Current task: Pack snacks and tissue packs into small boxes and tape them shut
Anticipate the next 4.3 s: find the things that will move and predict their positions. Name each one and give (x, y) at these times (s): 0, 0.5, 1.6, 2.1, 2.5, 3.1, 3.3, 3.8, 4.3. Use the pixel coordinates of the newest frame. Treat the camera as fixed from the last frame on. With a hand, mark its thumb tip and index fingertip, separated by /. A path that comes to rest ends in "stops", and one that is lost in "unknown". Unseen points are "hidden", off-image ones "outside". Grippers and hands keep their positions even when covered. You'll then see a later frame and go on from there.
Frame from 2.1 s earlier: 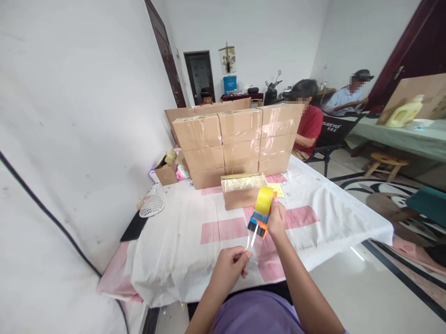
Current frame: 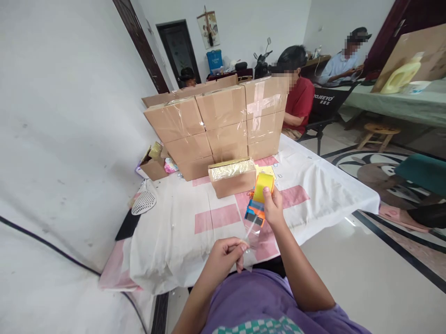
orange and blue tape dispenser with yellow roll: (260, 199) (258, 203) (254, 210) (255, 214) (258, 210) (255, 213) (253, 215) (250, 209) (270, 179)
strip of clear tape: (249, 235) (248, 237) (242, 242) (244, 243) (244, 243) (241, 245) (240, 245) (217, 247) (203, 232)
left hand: (248, 244)/(249, 253) (247, 237)/(242, 248) (243, 231)/(236, 243) (245, 233)/(237, 244) (244, 232)/(241, 247) (242, 233)/(238, 249) (239, 232)/(237, 249) (213, 231)/(216, 246) (199, 217)/(203, 222)
right hand: (265, 185)/(257, 187) (266, 189)/(257, 191) (264, 192)/(253, 197) (268, 194)/(254, 201) (270, 191)/(261, 197) (268, 193)/(257, 198) (264, 194)/(254, 200) (260, 190)/(253, 194) (273, 167)/(269, 172)

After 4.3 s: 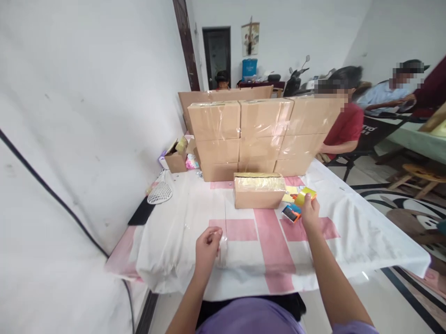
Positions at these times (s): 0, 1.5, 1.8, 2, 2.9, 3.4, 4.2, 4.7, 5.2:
small taped cardboard box: (259, 190) (259, 190) (259, 190) (259, 190) (259, 190) (259, 190) (256, 187) (249, 188) (242, 189)
strip of clear tape: (222, 247) (241, 186) (238, 184) (238, 183) (236, 184) (236, 183) (237, 181) hidden hidden
left hand: (222, 230)/(221, 234) (233, 183)/(236, 181) (232, 185)/(235, 182) (233, 185)/(235, 182) (232, 190)/(238, 190) (232, 189)/(236, 189) (232, 190)/(236, 185) (230, 192)/(228, 186) (223, 190)/(222, 185)
right hand: (307, 193)/(297, 196) (243, 169)/(243, 174) (237, 175)/(237, 178) (237, 175)/(238, 178) (235, 177)/(236, 178) (235, 176)/(235, 174) (240, 176)/(237, 174) (257, 173)/(257, 174) (305, 186)/(302, 184)

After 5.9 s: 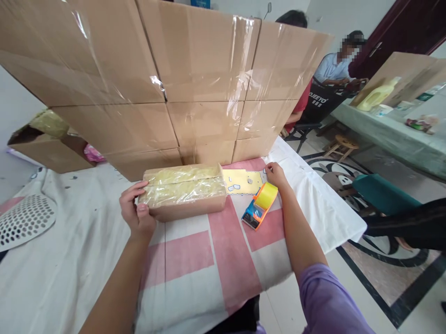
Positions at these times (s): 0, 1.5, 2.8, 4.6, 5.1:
small taped cardboard box: (184, 191) (182, 193) (179, 196) (178, 197) (173, 194)
small white label sticker: hidden hidden hidden (235, 191) (222, 193)
left hand: (144, 204)/(145, 194) (128, 202)/(134, 196) (140, 201)/(142, 194) (139, 202)/(138, 195) (123, 200)/(131, 195)
right hand: (267, 169)/(266, 170) (232, 179)/(229, 181) (244, 185)/(236, 179) (239, 191)/(239, 193) (225, 190)/(224, 186)

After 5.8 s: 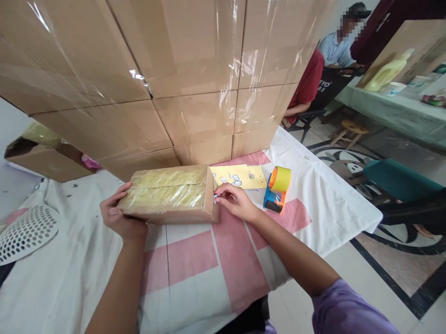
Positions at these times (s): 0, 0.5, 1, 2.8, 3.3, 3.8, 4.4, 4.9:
small taped cardboard box: (170, 195) (166, 193) (167, 187) hidden hidden hidden (294, 137) (294, 137)
small white label sticker: (215, 199) (207, 198) (211, 189) hidden hidden hidden hidden (299, 150)
small open cardboard box: (47, 155) (47, 155) (47, 155) (47, 155) (47, 155) (44, 152) outside (85, 307)
purple tissue pack: hidden hidden hidden (16, 163) (16, 163) outside outside (37, 251)
left hand: (116, 205)/(125, 200) (109, 206)/(117, 201) (111, 211)/(121, 202) (124, 201)/(126, 202) outside/(1, 219) (16, 149)/(24, 156) outside outside/(20, 283)
right hand: (215, 199)/(216, 196) (210, 205)/(202, 197) (213, 202)/(209, 184) unknown

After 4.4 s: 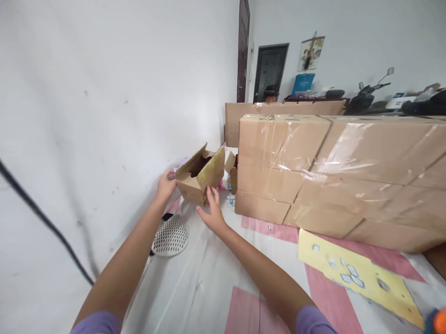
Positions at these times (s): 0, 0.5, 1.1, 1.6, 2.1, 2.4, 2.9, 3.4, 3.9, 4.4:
small open cardboard box: (200, 176) (235, 323) (290, 308) (290, 304) (288, 301) (287, 300) outside outside outside outside
purple tissue pack: (174, 173) (222, 250) (281, 245) (281, 245) (281, 245) (281, 245) (281, 245) (327, 237) (360, 307) outside
left hand: (180, 177)/(179, 173) (199, 261)/(196, 260) (231, 210)/(231, 210) (212, 202)/(209, 195) (204, 187)/(202, 186) (227, 216)/(230, 217) outside/(274, 320) outside/(249, 332) (246, 318)/(232, 304) outside/(258, 322)
right hand: (196, 207)/(206, 185) outside outside/(246, 333) outside/(244, 328) unknown

